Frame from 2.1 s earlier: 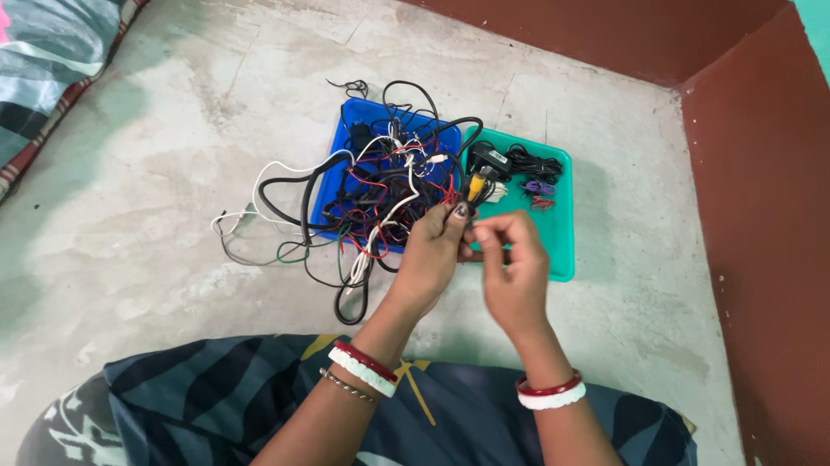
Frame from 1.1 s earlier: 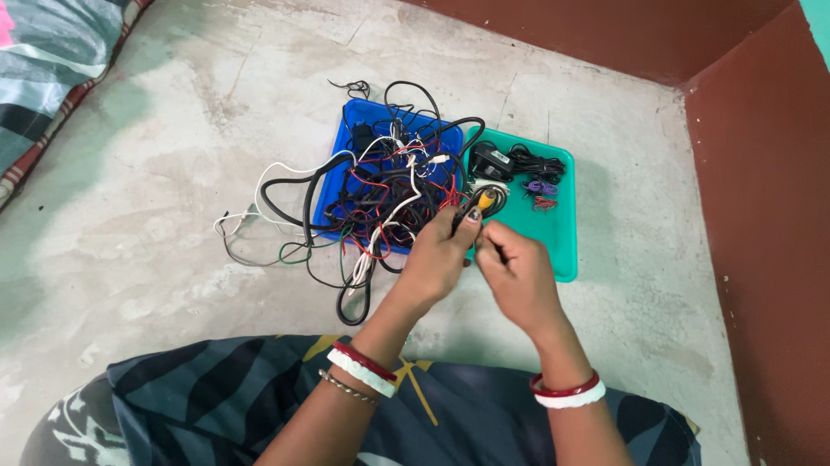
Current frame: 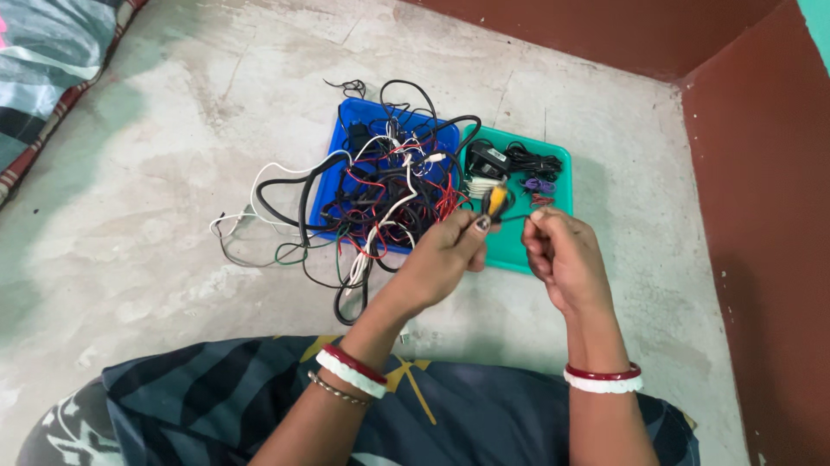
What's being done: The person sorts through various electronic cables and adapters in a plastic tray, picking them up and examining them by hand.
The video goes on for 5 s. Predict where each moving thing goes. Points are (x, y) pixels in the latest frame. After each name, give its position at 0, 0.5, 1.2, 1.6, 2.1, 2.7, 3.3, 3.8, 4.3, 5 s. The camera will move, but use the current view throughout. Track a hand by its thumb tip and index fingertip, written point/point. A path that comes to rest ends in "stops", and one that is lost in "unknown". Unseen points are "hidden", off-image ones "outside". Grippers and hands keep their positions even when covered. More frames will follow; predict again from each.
coiled black cable with yellow plug: (494, 207) (484, 199) (511, 213) (599, 203) (540, 196) (535, 203) (533, 199) (531, 191) (524, 198) (512, 209)
thick black cable: (305, 194) (305, 194) (305, 194) (305, 194) (305, 194) (305, 194) (305, 194) (305, 194) (292, 189) (274, 183)
left hand: (483, 227)/(493, 238) (472, 221)/(474, 194) (494, 235)/(490, 228) (478, 221)/(467, 199) (473, 217)/(474, 200) (469, 210)/(473, 196) (460, 204)/(465, 191) (361, 137)/(362, 118) (233, 121)/(218, 93) (288, 189)/(283, 187)
right hand: (538, 216)/(531, 237) (533, 211)/(512, 207) (513, 222)/(503, 214) (581, 210)/(601, 191) (545, 209)/(543, 193) (539, 222)/(542, 199) (539, 211)/(542, 203) (536, 205)/(542, 193) (464, 160)/(468, 146) (432, 166)/(428, 157)

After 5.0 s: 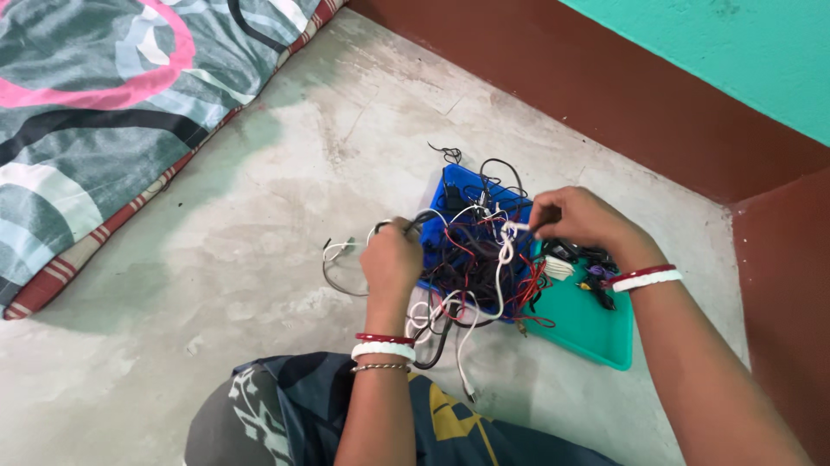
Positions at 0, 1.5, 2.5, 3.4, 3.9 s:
black plug adapter: (453, 199) (618, 165) (474, 197) hidden hidden
white USB cable: (499, 278) (472, 309) stops
thick black cable: (412, 225) (415, 236) (422, 193) (413, 201) (408, 205)
red cable: (460, 246) hidden hidden (471, 262) (552, 164)
left hand: (413, 231)/(406, 228) (431, 271)/(420, 256) (447, 195)/(433, 196) (400, 174)/(384, 187) (396, 188)/(377, 191)
right hand: (538, 238)/(534, 229) (624, 164)/(617, 158) (462, 186)/(478, 180) (454, 279)/(474, 280) (573, 148)/(569, 165)

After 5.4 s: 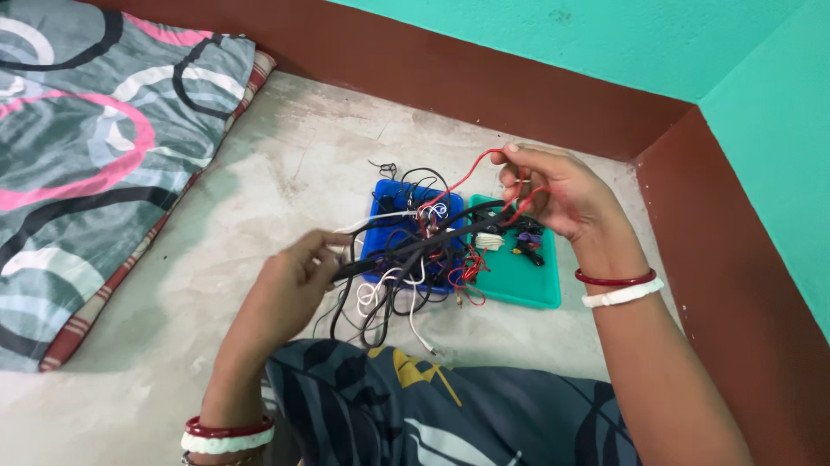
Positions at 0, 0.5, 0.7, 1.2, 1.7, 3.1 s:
black neckband earphones: (409, 249) (447, 245) (451, 286) (655, 119) (723, 121) (522, 258)
red cable: (490, 158) (453, 195) (410, 204) (389, 249) hidden hidden
left hand: (342, 262)/(354, 248) (449, 260)/(452, 243) (421, 241)/(433, 219) (385, 265)/(361, 234) (614, 268)/(602, 210) (552, 294)/(551, 286)
right hand: (509, 148)/(495, 160) (474, 191)/(453, 188) (469, 239)/(463, 230) (800, 32)/(768, 80) outside (582, 297)/(569, 280)

